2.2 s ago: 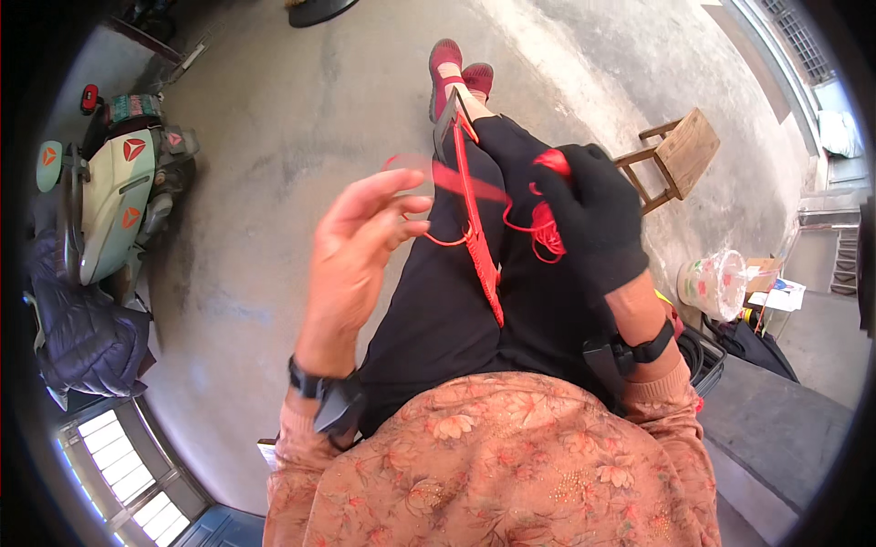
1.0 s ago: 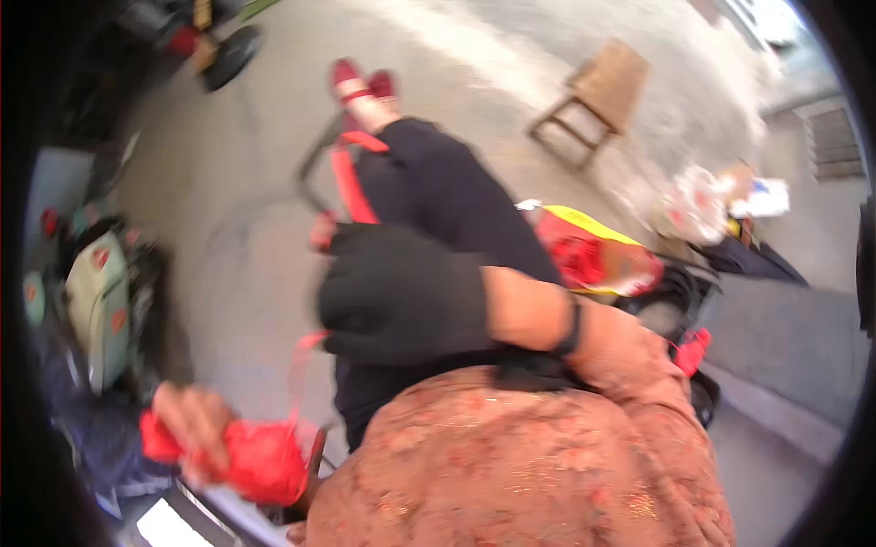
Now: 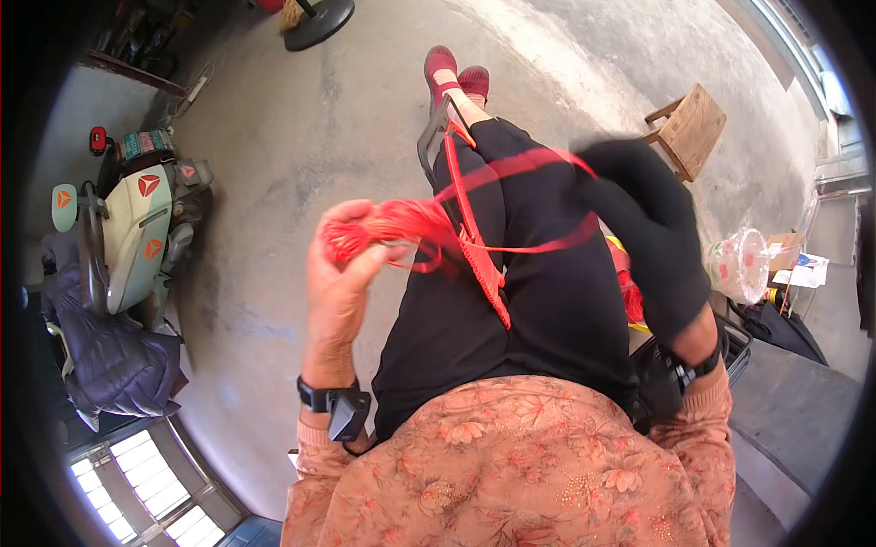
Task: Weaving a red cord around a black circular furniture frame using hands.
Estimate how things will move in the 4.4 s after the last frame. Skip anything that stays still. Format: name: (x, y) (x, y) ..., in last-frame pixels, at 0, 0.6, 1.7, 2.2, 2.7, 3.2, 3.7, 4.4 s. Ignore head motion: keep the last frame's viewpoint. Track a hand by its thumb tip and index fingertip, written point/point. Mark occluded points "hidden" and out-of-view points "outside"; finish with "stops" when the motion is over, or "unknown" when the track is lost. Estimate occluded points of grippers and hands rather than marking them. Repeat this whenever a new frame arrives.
bundle of red cord: (390, 230) (506, 189) (556, 247) (462, 271) (486, 204) (428, 221) (298, 425) (446, 267)
black furniture frame with red weaving: (463, 226) (463, 226) (463, 226) (437, 232) (443, 225) stops
left hand: (390, 239)/(373, 204) (412, 242)/(412, 231) (325, 262)/(384, 242) (407, 373)/(415, 379) (416, 221)/(422, 193) (383, 201)/(403, 194) (287, 467)/(303, 416) (456, 257)/(436, 239)
right hand: (589, 218)/(584, 194) (519, 193)/(514, 171) (545, 227)/(534, 214) (461, 269)/(462, 248) (482, 197)/(487, 165) (508, 197)/(513, 168) (425, 273)/(405, 250) (504, 324)/(498, 318)

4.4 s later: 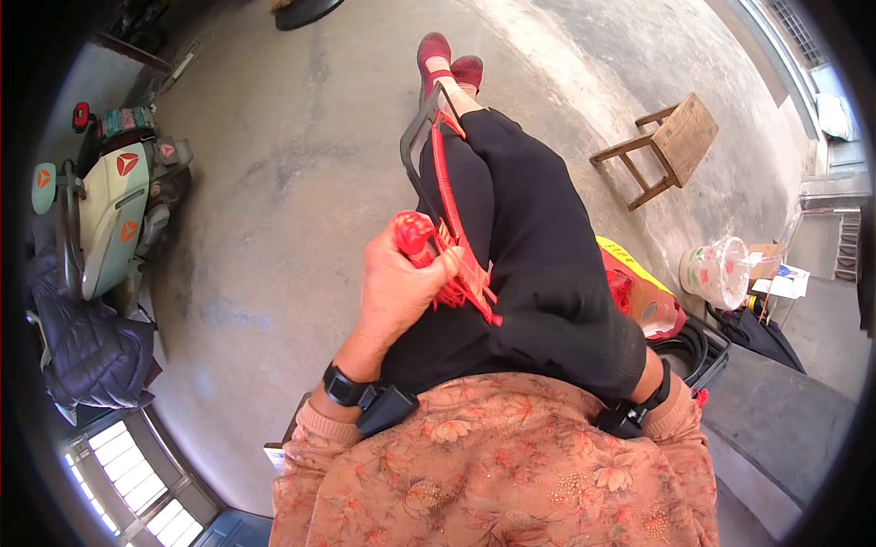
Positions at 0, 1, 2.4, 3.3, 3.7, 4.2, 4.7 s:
bundle of red cord: (435, 260) (446, 200) (631, 343) (572, 214) (489, 192) (329, 234) (279, 284)
left hand: (447, 250)/(426, 229) (430, 224)/(425, 187) (405, 252)/(446, 279) (382, 331)/(396, 349) (400, 199)/(413, 176) (268, 221)/(306, 203) (256, 244)/(279, 240)
right hand: (505, 324)/(498, 317) (486, 211)/(476, 202) (592, 394)/(569, 366) (568, 167)/(546, 174) (495, 185)/(490, 151) (481, 192)/(492, 126) (510, 357)/(493, 346)

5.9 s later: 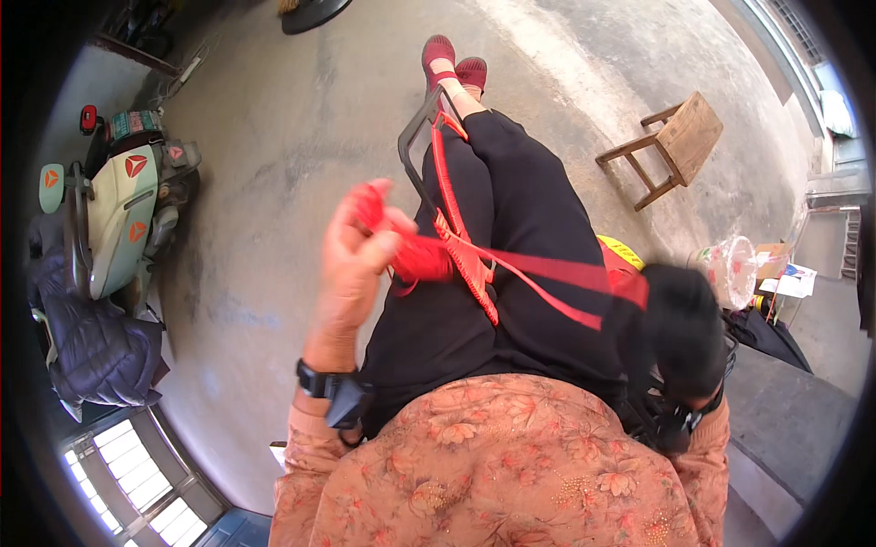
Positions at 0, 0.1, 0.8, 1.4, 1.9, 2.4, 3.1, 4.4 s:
bundle of red cord: (400, 239) (371, 205) (504, 227) (500, 283) (499, 295) (500, 234) (645, 168) (386, 187)
left hand: (400, 230)/(392, 195) (367, 220)/(361, 187) (428, 274)/(437, 258) (423, 286)/(426, 281) (441, 313)/(436, 259) (458, 281)/(457, 245) (387, 215)/(397, 211) (384, 204)/(378, 182)
right hand: (622, 303)/(603, 278) (616, 234)/(606, 197) (559, 185)/(539, 167) (536, 306)/(532, 282) (507, 278)/(497, 271) (497, 267)/(494, 201) (614, 169)/(603, 141) (459, 190)/(461, 148)

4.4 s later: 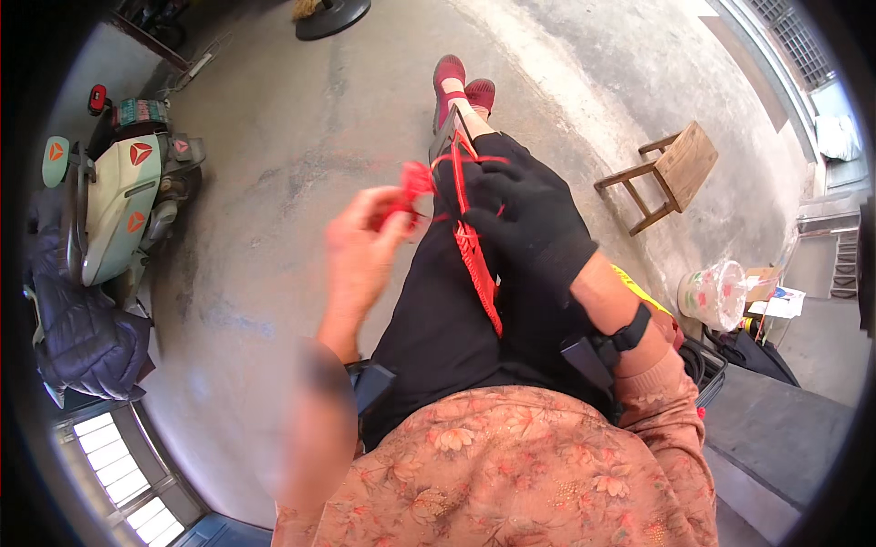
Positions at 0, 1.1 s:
bundle of red cord: (404, 198) (659, 275)
left hand: (401, 214)/(396, 193) (331, 280)/(379, 271)
right hand: (476, 206)/(479, 166) (667, 255)/(648, 235)

